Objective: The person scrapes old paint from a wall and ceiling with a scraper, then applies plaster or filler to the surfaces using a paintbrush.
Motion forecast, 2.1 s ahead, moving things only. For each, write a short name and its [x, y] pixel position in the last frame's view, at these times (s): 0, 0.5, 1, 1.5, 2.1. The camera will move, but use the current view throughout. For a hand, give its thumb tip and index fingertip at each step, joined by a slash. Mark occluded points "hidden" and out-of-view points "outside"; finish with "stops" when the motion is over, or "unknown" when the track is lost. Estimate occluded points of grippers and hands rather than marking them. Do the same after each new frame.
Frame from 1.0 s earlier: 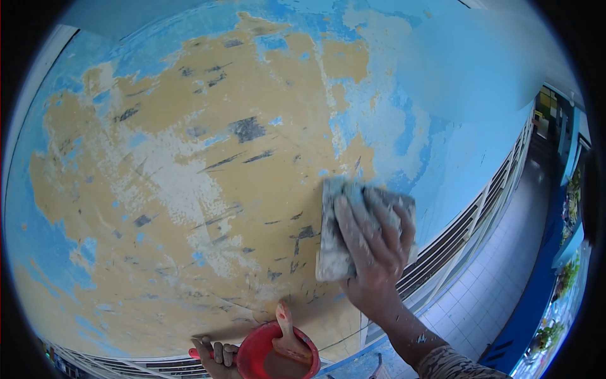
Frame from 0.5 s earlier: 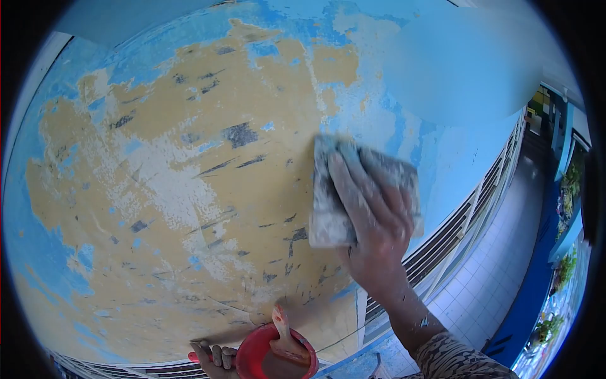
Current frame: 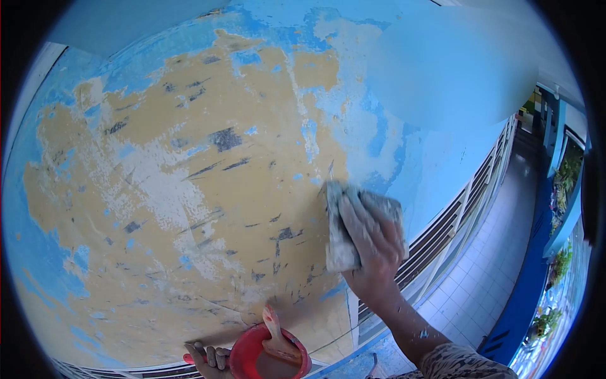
paint-stained gray sandpaper pad: [365, 227] [376, 219] [391, 169] [396, 173] [404, 153]
right hand: [338, 241]/[347, 198] [349, 231]/[362, 192] [363, 175]/[379, 134] [377, 183]/[388, 145] [383, 166]/[390, 122]

